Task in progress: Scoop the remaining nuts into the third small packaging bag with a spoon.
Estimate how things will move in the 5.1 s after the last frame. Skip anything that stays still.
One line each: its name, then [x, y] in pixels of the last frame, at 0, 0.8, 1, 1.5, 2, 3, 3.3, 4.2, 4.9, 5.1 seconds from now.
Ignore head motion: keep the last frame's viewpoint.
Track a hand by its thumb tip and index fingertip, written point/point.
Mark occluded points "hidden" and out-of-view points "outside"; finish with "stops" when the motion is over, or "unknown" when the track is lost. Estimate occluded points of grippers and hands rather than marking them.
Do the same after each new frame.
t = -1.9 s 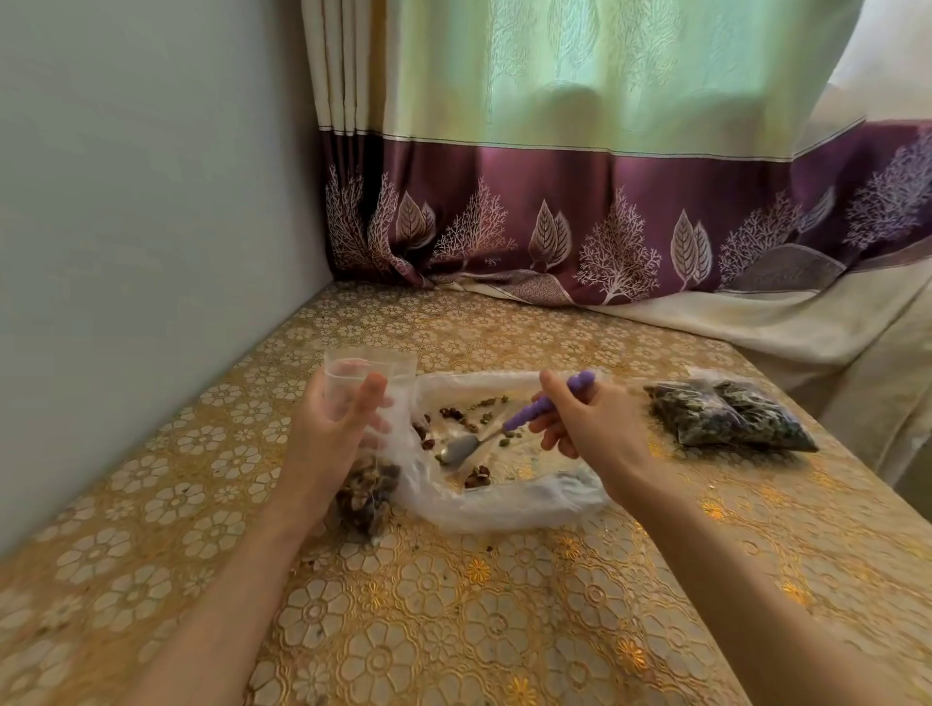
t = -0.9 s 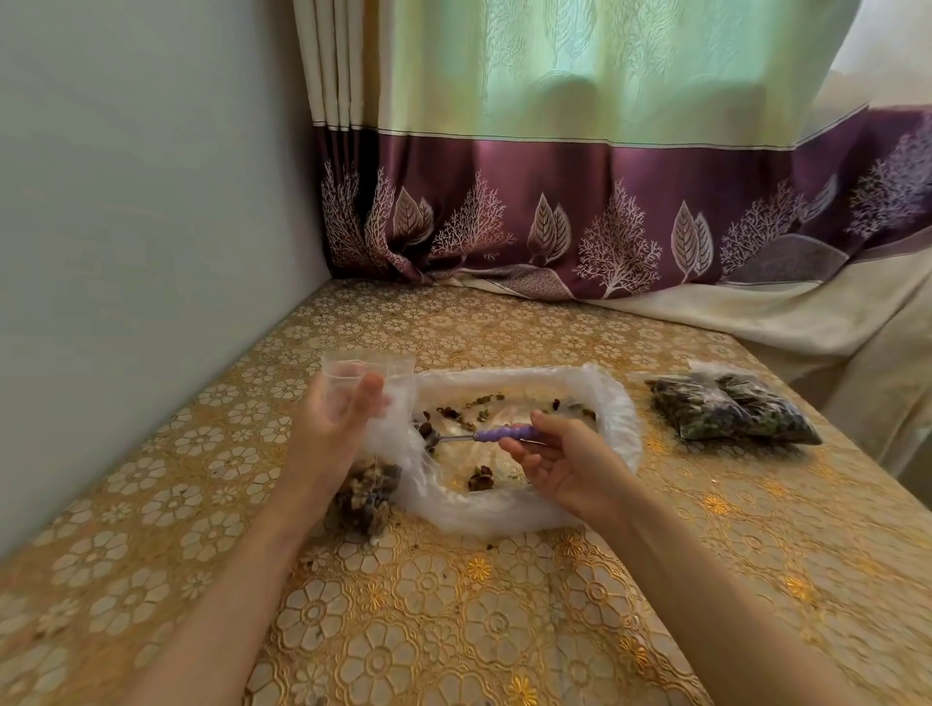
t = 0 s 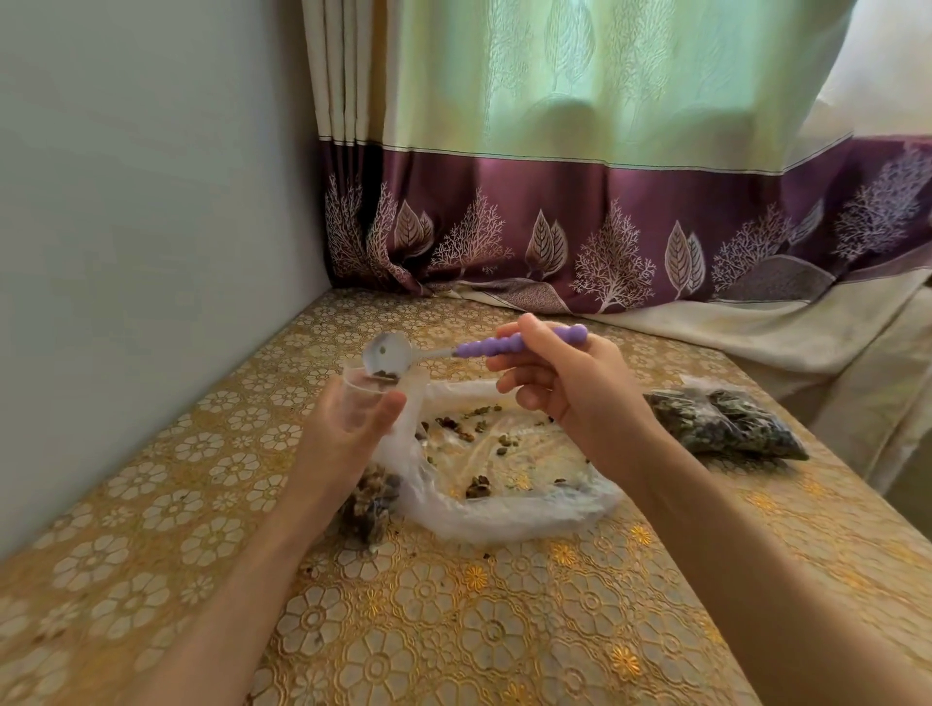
metal spoon with purple handle: [473, 349] [531, 408] [516, 401] [496, 401] [487, 401] [452, 420] [468, 416] [492, 334] [536, 349] [553, 413]
left hand: [401, 406]/[393, 377] [394, 396]/[388, 380] [394, 394]/[389, 377] [392, 394]/[385, 380] [392, 396]/[388, 379] [387, 393]/[379, 373] [388, 388]/[375, 373] [392, 400]/[383, 377] stops
right hand: [517, 318]/[493, 346] [558, 368]/[539, 407] [542, 365]/[520, 403] [530, 371]/[514, 394] [508, 375]/[489, 405] [479, 392]/[454, 427] [497, 393]/[479, 420] [537, 300]/[505, 337] [585, 302]/[559, 339] [581, 352]/[568, 393]

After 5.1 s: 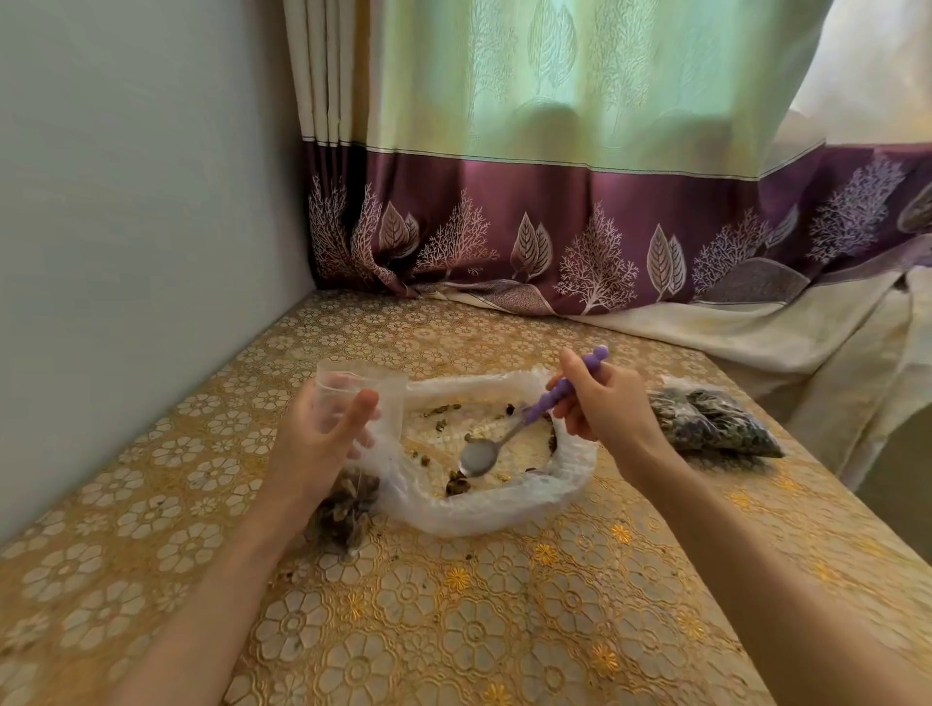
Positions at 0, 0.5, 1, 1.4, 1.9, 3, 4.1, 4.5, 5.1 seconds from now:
metal spoon with purple handle: [534, 413] [545, 445] [491, 425] [458, 400] [446, 399] [448, 341] [413, 391] [442, 381] [397, 342]
small clear zip bag of nuts: [355, 459] [358, 458] [344, 455] [342, 453] [336, 454] [310, 441] stops
large white plastic bag with rolled rim: [481, 453] [481, 453] [481, 453] [454, 429] [446, 419] [423, 413] stops
left hand: [372, 399]/[361, 376] [372, 397]/[364, 379] [354, 386]/[350, 377] [349, 383]/[351, 379] [342, 386]/[341, 381] [321, 375]/[312, 370] [314, 370]/[328, 378] [315, 376]/[322, 374] [330, 383]/[325, 377]
right hand: [562, 353]/[549, 394] [573, 386]/[554, 432] [522, 384]/[500, 427] [486, 363]/[467, 395] [475, 377]/[452, 397] [476, 317]/[454, 338] [446, 376]/[421, 392] [476, 361]/[451, 380] [432, 316]/[412, 331]

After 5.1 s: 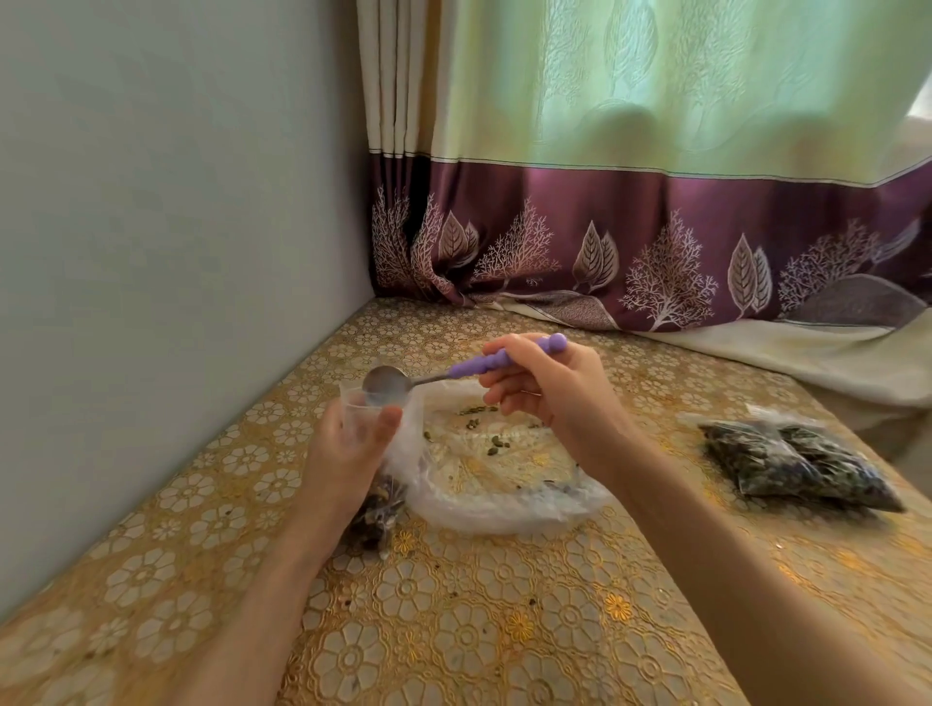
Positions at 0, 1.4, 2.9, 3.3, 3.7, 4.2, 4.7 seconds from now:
metal spoon with purple handle: [465, 368] [452, 432] [472, 340] [447, 341] [613, 381] [614, 469] [742, 481]
small clear zip bag of nuts: [379, 472] [368, 466] [365, 460] [363, 459] [379, 467] [432, 482] [514, 478]
large white plastic bag with rolled rim: [504, 456] [504, 456] [504, 456] [504, 456] [504, 456] [518, 471] [639, 499]
left hand: [397, 412]/[388, 398] [364, 387]/[384, 416] [380, 404]/[361, 385] [389, 403]/[362, 380] [394, 408]/[377, 382] [445, 419]/[436, 394] [541, 403]/[521, 383]
right hand: [502, 341]/[481, 357] [480, 404]/[453, 433] [525, 304]/[496, 339] [489, 306]/[463, 335] [653, 293]/[625, 341] [581, 479]/[619, 510] [745, 526]/[753, 523]

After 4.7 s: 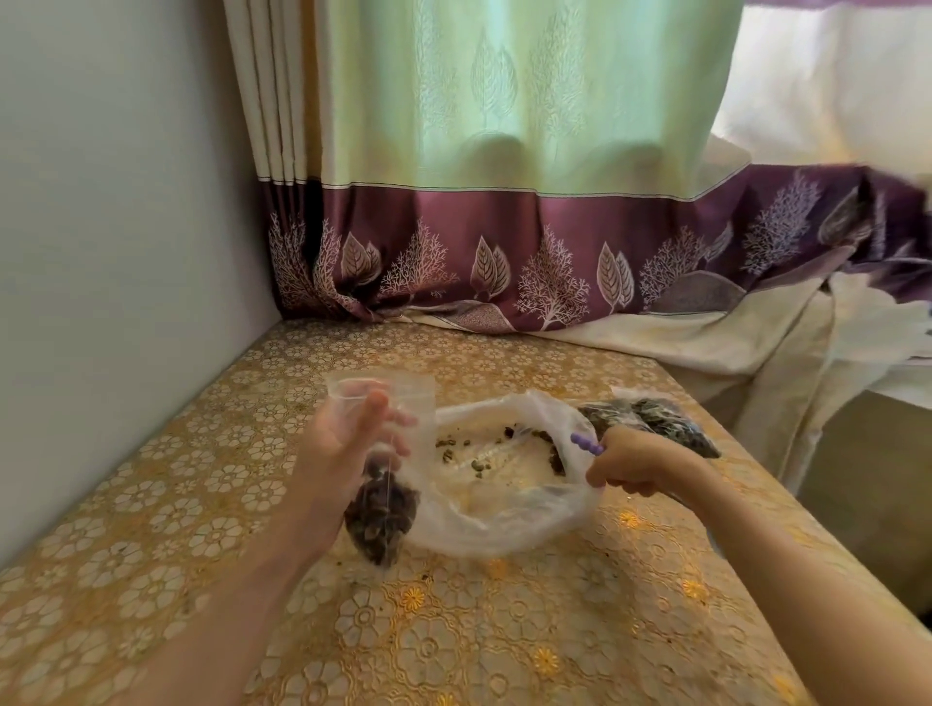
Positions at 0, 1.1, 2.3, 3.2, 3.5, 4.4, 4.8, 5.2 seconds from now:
metal spoon with purple handle: [594, 448] [599, 491] [654, 520] [623, 479] [609, 475] [559, 457] [622, 453] [602, 497]
small clear zip bag of nuts: [383, 469] [469, 490] [467, 526] [473, 519] stops
large white plastic bag with rolled rim: [492, 472] [533, 500] [514, 500] stops
left hand: [389, 402]/[394, 389] [488, 423]/[473, 408] [477, 506]/[476, 473] [520, 538]/[479, 474] [513, 529]/[485, 491] [504, 517]/[475, 491] [505, 516]/[475, 498] [508, 518]/[478, 503]
right hand: [598, 485]/[603, 481] [559, 496]/[575, 522] [702, 476]/[655, 521] [646, 462]/[618, 476] [628, 471]/[607, 475] [593, 444]/[572, 448] [659, 428]/[629, 453] [640, 462]/[614, 496]

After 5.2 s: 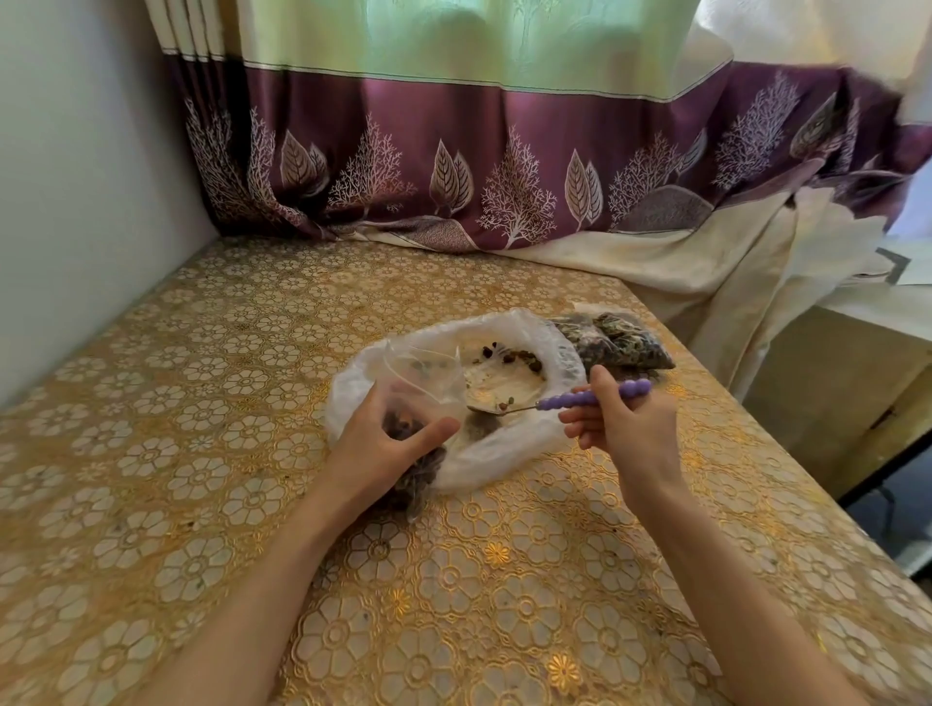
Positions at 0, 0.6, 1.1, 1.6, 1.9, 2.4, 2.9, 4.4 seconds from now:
metal spoon with purple handle: [556, 402] [575, 367] [559, 354] [552, 367] [545, 366] [518, 369] [520, 313] [552, 343]
right hand: [596, 366]/[568, 400] [596, 336]/[570, 364] [580, 336]/[556, 352] [573, 362]/[562, 367] [566, 360]/[550, 367] [544, 360]/[526, 371] [568, 284]/[540, 303] [565, 311]/[546, 339]

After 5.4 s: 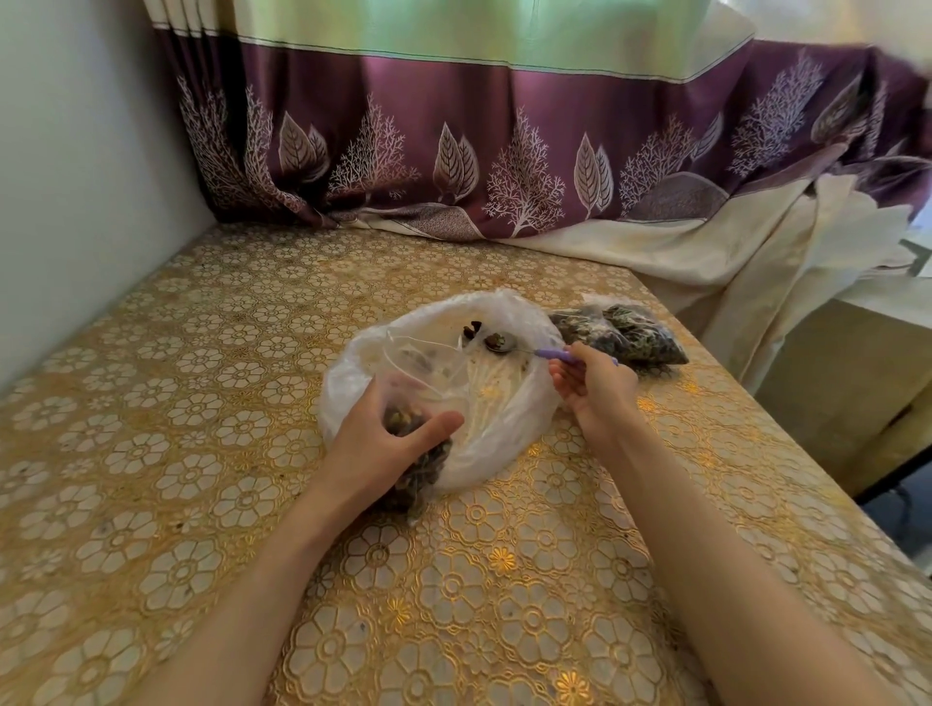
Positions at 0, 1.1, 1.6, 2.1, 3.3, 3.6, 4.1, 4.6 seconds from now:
metal spoon with purple handle: [549, 354] [532, 308] [535, 373] [519, 343] [536, 335] [523, 295] [494, 305] [519, 341]
small clear zip bag of nuts: [419, 418] [415, 422] [407, 421] [405, 415] [406, 417] [404, 414] [403, 413] [337, 369]
left hand: [462, 419]/[432, 399] [455, 413]/[426, 392] [438, 394]/[409, 374] [442, 390]/[400, 358] [440, 392]/[410, 363] [439, 391]/[409, 361] [443, 390]/[408, 375] [373, 340]/[350, 325]
right hand: [563, 355]/[548, 355] [581, 292]/[553, 297] [562, 345]/[543, 377] [547, 322]/[523, 344] [562, 324]/[542, 333] [567, 271]/[541, 294] [538, 279]/[515, 293] [544, 299]/[519, 337]

